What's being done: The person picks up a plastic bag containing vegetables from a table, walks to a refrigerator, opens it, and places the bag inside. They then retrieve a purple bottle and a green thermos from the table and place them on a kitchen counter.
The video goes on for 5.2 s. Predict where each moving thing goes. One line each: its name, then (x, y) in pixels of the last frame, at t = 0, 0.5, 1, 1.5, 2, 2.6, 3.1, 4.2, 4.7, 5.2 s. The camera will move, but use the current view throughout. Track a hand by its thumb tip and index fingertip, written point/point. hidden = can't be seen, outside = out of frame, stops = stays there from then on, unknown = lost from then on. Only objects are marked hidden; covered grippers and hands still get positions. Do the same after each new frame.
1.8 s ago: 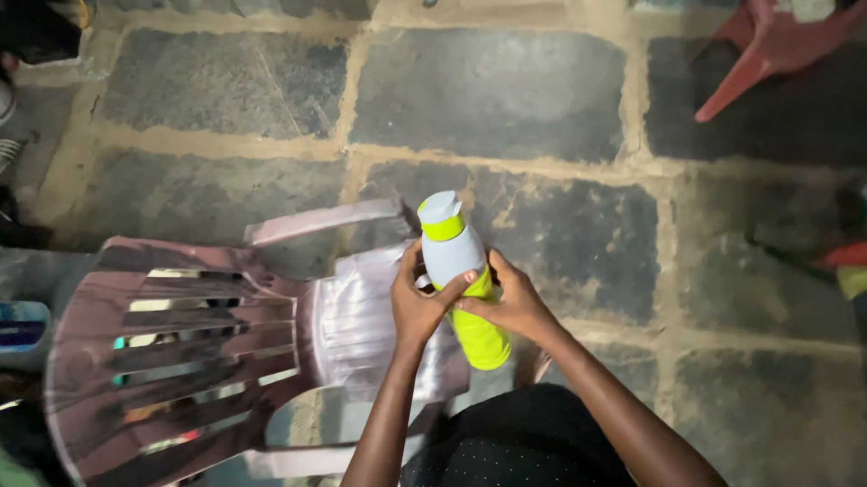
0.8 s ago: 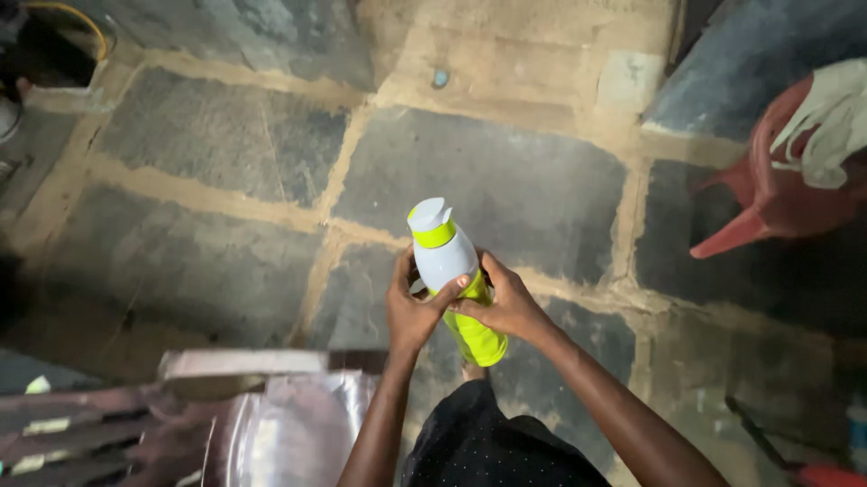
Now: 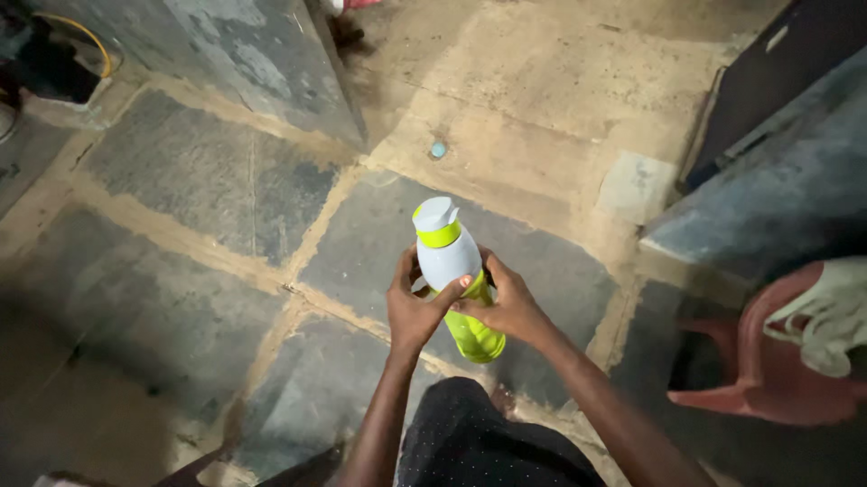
green and white thermos bottle: (458, 280) (494, 163) (480, 62) (493, 11) outside outside outside outside outside outside
left hand: (466, 279)/(425, 241) (505, 154)/(463, 132) (489, 51)/(453, 33) outside outside outside outside outside outside outside
right hand: (452, 306)/(467, 248) (490, 187)/(501, 139) (476, 84)/(489, 44) (488, 33)/outside outside outside outside outside outside outside

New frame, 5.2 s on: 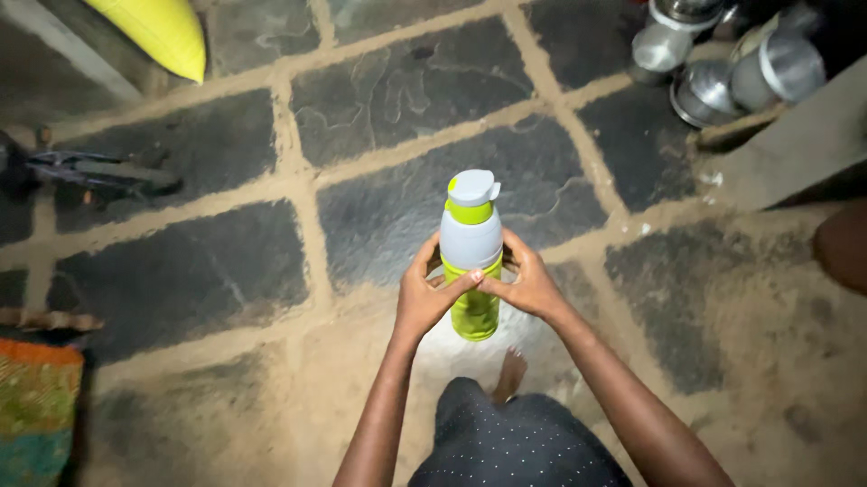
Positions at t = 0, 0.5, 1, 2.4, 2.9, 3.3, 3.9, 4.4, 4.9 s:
green and white thermos bottle: (471, 256) (537, 125) (561, 3) outside outside outside outside outside outside
left hand: (480, 275)/(449, 228) (546, 133)/(515, 103) (565, 10)/outside outside outside outside outside outside outside
right hand: (475, 280)/(487, 226) (540, 152)/(546, 111) (560, 26)/outside outside outside outside outside outside outside

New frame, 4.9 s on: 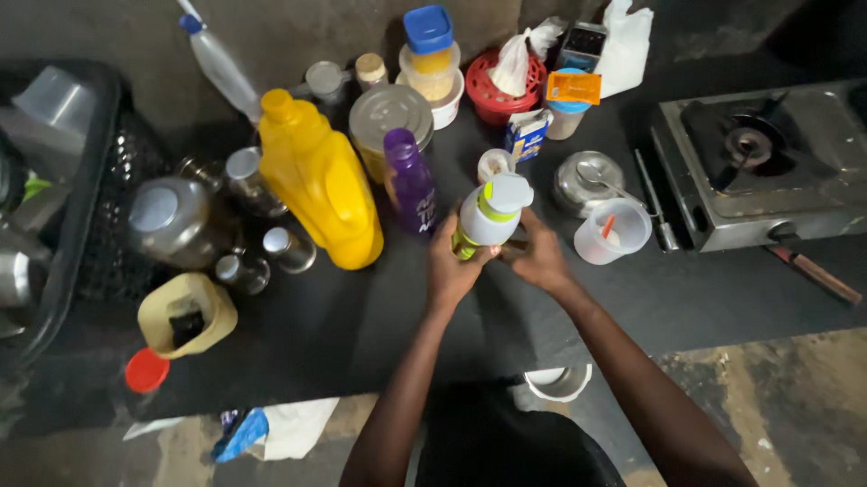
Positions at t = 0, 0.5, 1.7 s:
green and white thermos bottle: (489, 216) (478, 178) (465, 137)
left hand: (500, 247)/(463, 200) (484, 203)/(446, 164) (476, 186)/(435, 138)
right hand: (495, 250)/(505, 203) (481, 206)/(495, 160) (468, 183)/(487, 136)

